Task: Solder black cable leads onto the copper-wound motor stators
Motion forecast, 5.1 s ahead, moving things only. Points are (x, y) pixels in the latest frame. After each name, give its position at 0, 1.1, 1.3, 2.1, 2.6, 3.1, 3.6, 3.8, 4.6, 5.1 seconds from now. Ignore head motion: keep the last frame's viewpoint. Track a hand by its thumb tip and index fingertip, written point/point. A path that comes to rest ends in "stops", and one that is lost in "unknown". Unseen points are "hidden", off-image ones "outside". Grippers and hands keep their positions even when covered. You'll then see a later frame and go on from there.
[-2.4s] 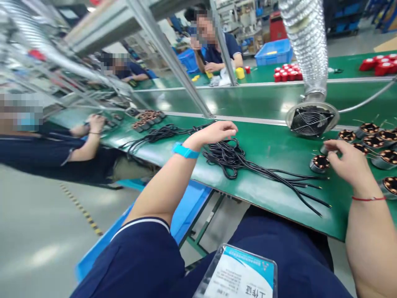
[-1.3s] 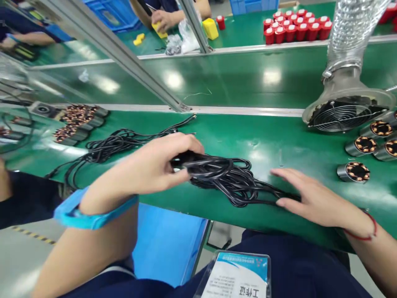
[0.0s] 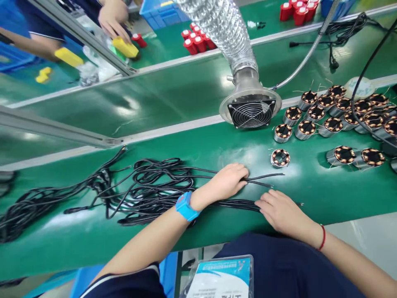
soldering iron: hidden hidden hidden hidden outside outside (358, 173) (297, 162) (304, 164) (296, 161)
thin silver solder wire: hidden hidden (133, 146) (234, 160) (188, 169) (154, 166) (169, 139) (162, 142) (169, 133) (159, 140)
black cable lead: (214, 171) (206, 172) (206, 172) (206, 172) (206, 172) (206, 172) (206, 172) (206, 172) (206, 172) (208, 169)
left hand: (246, 183)/(245, 181) (177, 154)/(164, 160) (201, 172)/(196, 179) (289, 197)/(282, 194) (254, 175)/(248, 176) (230, 177)/(227, 179) (258, 184)/(259, 182) (259, 183)/(260, 181) (264, 191)/(267, 193) (261, 175)/(264, 177)

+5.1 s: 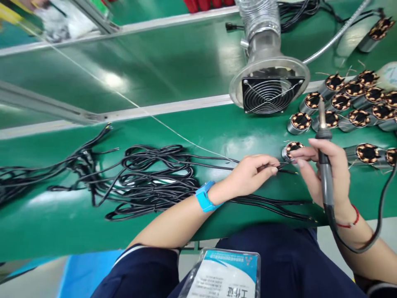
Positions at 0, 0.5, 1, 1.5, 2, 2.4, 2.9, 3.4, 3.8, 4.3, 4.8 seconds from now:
soldering iron: (324, 157) (319, 162) (312, 161) (316, 156) (317, 168) (318, 181) (315, 182) (316, 181) (311, 169) (302, 155) (302, 155)
thin silver solder wire: (152, 118) (161, 119) (175, 116) (153, 123) (172, 121) (172, 127) (179, 128) (182, 130) (177, 127) (169, 122) (182, 115)
left hand: (276, 169)/(278, 171) (276, 169)/(279, 172) (280, 165)/(276, 178) (272, 150)/(271, 154) (270, 148)/(270, 153) (268, 148)/(269, 153) (268, 146)/(268, 152) (269, 146)/(268, 152) (269, 145)/(269, 151) (271, 147)/(271, 152) (277, 152)/(276, 157)
right hand: (297, 165)/(307, 142) (290, 163)/(302, 142) (285, 169)/(299, 149) (300, 156)/(308, 136) unknown

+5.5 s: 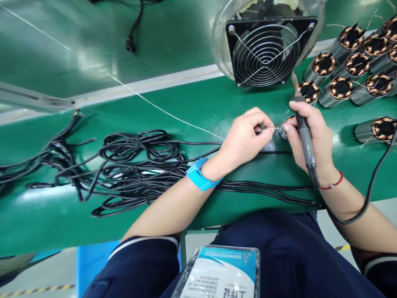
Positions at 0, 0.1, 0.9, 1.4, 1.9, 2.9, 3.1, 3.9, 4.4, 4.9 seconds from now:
soldering iron: (304, 132) (302, 133) (333, 172) (334, 165) (315, 134) (307, 139) (309, 143) (351, 158) (341, 175) (339, 173)
thin silver solder wire: (140, 97) (140, 97) (150, 105) (153, 107) (145, 102) (146, 92) (147, 89) (151, 102) (158, 105) (160, 107)
black cable lead: (202, 143) (202, 144) (205, 143) (206, 143) (205, 144) (205, 143) (205, 143) (211, 144) stops
left hand: (267, 130)/(271, 135) (268, 131)/(271, 136) (270, 131)/(272, 137) (270, 130)/(272, 136) (271, 130)/(272, 136) (276, 135)/(282, 139) (271, 133)/(277, 138) (275, 134)/(279, 138) (275, 133)/(278, 137) (277, 132)/(277, 136)
right hand: (286, 128)/(286, 106) (285, 127)/(286, 104) (312, 167)/(309, 156) (313, 163)/(316, 147) (292, 137)/(294, 107) (289, 138)/(292, 111) (294, 141)/(291, 114) (330, 157)/(337, 129) (318, 168)/(315, 159) (317, 166)/(315, 156)

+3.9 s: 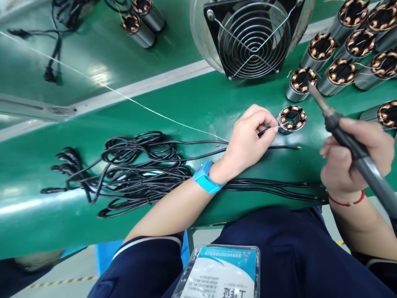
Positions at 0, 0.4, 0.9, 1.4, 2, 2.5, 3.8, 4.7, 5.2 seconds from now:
soldering iron: (352, 149) (342, 168) (340, 166) (328, 147) (318, 129) (299, 128) (303, 123) (302, 125) (327, 112)
thin silver solder wire: (133, 101) (140, 104) (143, 105) (141, 104) (122, 93) (83, 95) (101, 86) (99, 86) (103, 80)
copper-wound motor stator: (292, 119) (292, 119) (292, 119) (292, 119) (289, 119) (284, 132) (287, 133) (285, 134) (265, 119)
black cable lead: (203, 142) (206, 141) (207, 141) (206, 141) (200, 142) (186, 142) (187, 140) (189, 137) (177, 138)
left hand: (271, 128)/(275, 132) (271, 126)/(274, 131) (273, 125)/(273, 130) (275, 125)/(273, 129) (272, 127)/(275, 121) (276, 128)/(267, 134) (274, 129)/(264, 133) (272, 123)/(264, 139) (249, 101)/(251, 116)
right hand: (329, 149)/(336, 116) (317, 162)/(313, 152) (316, 160)/(313, 149) (304, 148)/(323, 111) (297, 130)/(290, 103) (280, 138)/(280, 108) (282, 137)/(281, 107) (281, 132)/(280, 112) (300, 120)/(310, 88)

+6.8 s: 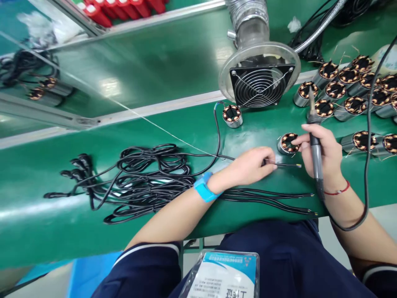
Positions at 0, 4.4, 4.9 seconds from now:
thin silver solder wire: (140, 116) (169, 124) (170, 125)
left hand: (275, 166)/(271, 167) (273, 141)/(271, 145) (272, 140)/(271, 146)

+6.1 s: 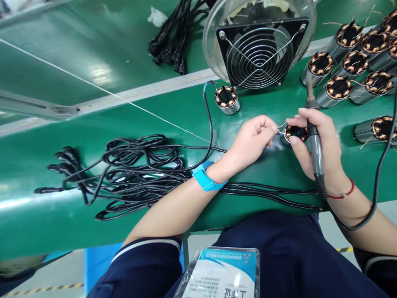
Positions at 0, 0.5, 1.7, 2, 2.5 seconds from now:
soldering iron: (315, 137) (313, 139) (314, 138) (310, 136) (346, 179)
thin silver solder wire: (130, 103) (120, 94) (144, 86) (142, 90) (148, 106)
left hand: (275, 128)/(273, 134) (272, 128)/(271, 130) (275, 134)/(273, 140) (277, 135)/(275, 141) (278, 138)/(275, 145)
right hand: (290, 140)/(297, 111) (291, 137)/(290, 110) (291, 140)/(293, 112) (290, 133)/(293, 107) (321, 175)/(325, 161)

